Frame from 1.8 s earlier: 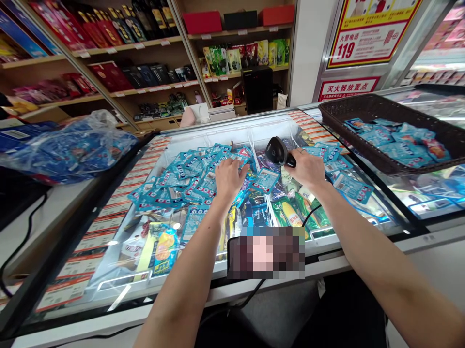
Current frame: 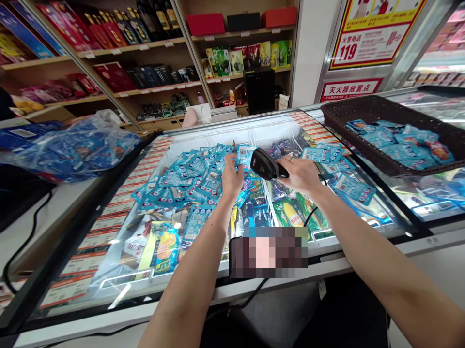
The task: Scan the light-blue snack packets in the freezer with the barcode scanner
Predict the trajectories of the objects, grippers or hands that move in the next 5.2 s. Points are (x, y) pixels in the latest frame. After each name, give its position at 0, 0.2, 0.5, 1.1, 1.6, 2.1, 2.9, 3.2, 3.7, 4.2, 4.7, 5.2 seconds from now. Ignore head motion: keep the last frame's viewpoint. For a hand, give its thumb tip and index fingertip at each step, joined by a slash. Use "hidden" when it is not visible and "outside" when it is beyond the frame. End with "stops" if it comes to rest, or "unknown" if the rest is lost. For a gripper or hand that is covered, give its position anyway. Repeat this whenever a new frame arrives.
black barcode scanner: (267, 166) (267, 167) (266, 167) (269, 164) (278, 156) (289, 158) (388, 143) (391, 143) (358, 143) (340, 139) (322, 146) (288, 145)
light-blue snack packet: (246, 157) (245, 157) (245, 157) (244, 153) (222, 171) hidden hidden hidden hidden hidden hidden hidden
left hand: (243, 165)/(237, 156) (243, 165)/(237, 156) (243, 166)/(237, 157) (242, 163)/(235, 153) (220, 178)/(212, 163) (234, 198)/(239, 185) (357, 188)/(349, 157) (363, 179)/(360, 154) (333, 177)/(331, 162) (309, 181)/(309, 164) (313, 168)/(309, 158) (264, 165)/(253, 154)
right hand: (277, 174)/(278, 164) (277, 174)/(277, 164) (276, 175)/(277, 164) (280, 172)/(279, 162) (286, 167)/(288, 158) (298, 171)/(301, 162) (382, 148)/(375, 154) (389, 148)/(380, 154) (354, 150)/(350, 155) (332, 148)/(331, 155) (317, 155)/(319, 161) (286, 156)/(290, 159)

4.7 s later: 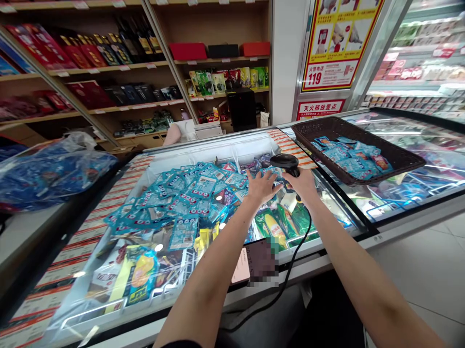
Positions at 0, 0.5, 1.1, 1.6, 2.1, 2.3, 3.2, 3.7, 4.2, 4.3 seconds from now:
black barcode scanner: (288, 165) (259, 166) (255, 167) (238, 180) (233, 189) (232, 193) (243, 181) (257, 172) stops
light-blue snack packet: hidden (236, 180) (217, 180) (212, 176) (208, 174) (211, 174) (206, 175) (213, 178) hidden hidden
left hand: (282, 184)/(281, 175) (242, 183)/(232, 173) (216, 181)/(206, 177) (207, 179)/(201, 177) (199, 179)/(196, 180) (200, 179)/(197, 180) (196, 179)/(191, 178) (217, 184)/(216, 179) (251, 197)/(240, 179) (252, 194)/(245, 180)
right hand: (284, 173)/(287, 177) (258, 176)/(263, 177) (255, 178)/(261, 180) (246, 189)/(248, 182) (241, 196)/(241, 187) (240, 199)/(240, 191) (250, 190)/(252, 182) (262, 182)/(268, 176) stops

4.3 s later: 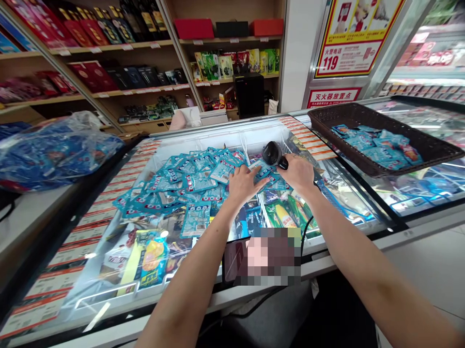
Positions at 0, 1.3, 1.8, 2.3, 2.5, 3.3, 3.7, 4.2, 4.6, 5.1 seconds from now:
black barcode scanner: (275, 156) (258, 172) (258, 171) (258, 169) (263, 164) (270, 160) (273, 157) (271, 157) (266, 162) (260, 173)
light-blue snack packet: (262, 170) (236, 162) (237, 164) (237, 163) (229, 157) (222, 168) hidden hidden hidden hidden
light-blue snack packet: hidden hidden hidden hidden (259, 183) (259, 183) (259, 183) (260, 176) (228, 161) (227, 162)
left hand: (269, 180)/(260, 166) (226, 164)/(228, 158) (230, 165)/(232, 158) (228, 164)/(231, 157) (217, 162)/(219, 154) (212, 168)/(213, 166) (257, 178)/(251, 174) (258, 180)/(249, 173) (226, 165)/(221, 164) (227, 164)/(221, 166)
right hand: (279, 166)/(285, 161) (268, 179)/(267, 170) (268, 180)/(268, 170) (269, 179)/(269, 169) (271, 175)/(273, 165) (276, 171)/(280, 163) (278, 169)/(282, 161) (278, 168)/(282, 160) (273, 173)/(276, 164) (270, 181)/(269, 171)

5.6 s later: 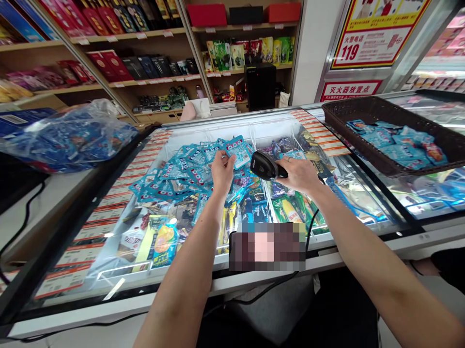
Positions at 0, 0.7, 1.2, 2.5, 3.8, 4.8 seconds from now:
black barcode scanner: (267, 167) (267, 167) (270, 162) (287, 146) (281, 151) (268, 168)
light-blue snack packet: hidden hidden hidden (286, 175) (248, 155) (239, 151)
left hand: (236, 155)/(230, 156) (236, 155)/(230, 156) (233, 153)/(228, 154) (248, 173)/(260, 166) (243, 157)/(240, 155) (238, 154)/(230, 153)
right hand: (277, 175)/(277, 166) (277, 176)/(277, 167) (279, 171)/(280, 162) (291, 158)/(298, 151) (287, 163)/(291, 155) (278, 175)/(277, 166)

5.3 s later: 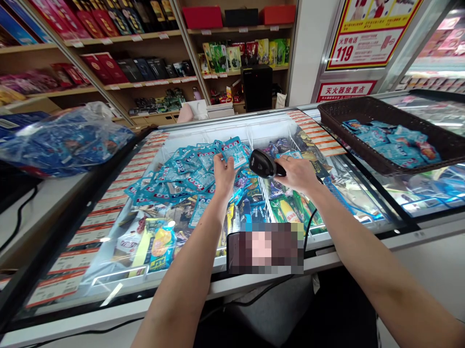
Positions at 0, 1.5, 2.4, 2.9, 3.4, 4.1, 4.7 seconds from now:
black barcode scanner: (266, 165) (301, 139) (273, 153) (266, 163) stops
light-blue snack packet: (291, 155) (294, 157) (250, 160) (245, 156) (244, 155) (244, 155) hidden
right hand: (277, 173)/(276, 164) (302, 148)/(307, 148) (280, 164)/(283, 156) (275, 172)/(275, 162) stops

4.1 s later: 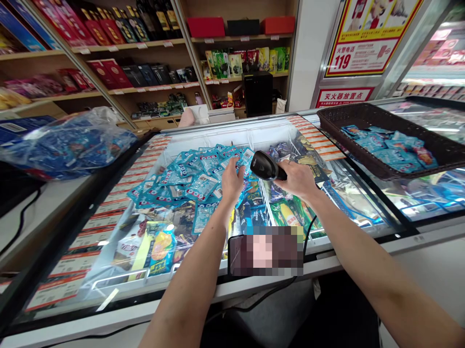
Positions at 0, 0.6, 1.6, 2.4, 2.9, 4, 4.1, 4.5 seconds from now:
black barcode scanner: (267, 167) (267, 168) (280, 161) (279, 162) hidden (288, 171) stops
light-blue snack packet: (246, 159) hidden (229, 163) hidden hidden hidden hidden hidden
right hand: (276, 177)/(277, 168) (276, 178)/(277, 168) (283, 171)/(289, 164) (275, 170)/(289, 156) (274, 167)/(277, 128) (318, 223)/(285, 221) (315, 221)/(288, 224) (308, 217)/(286, 226)

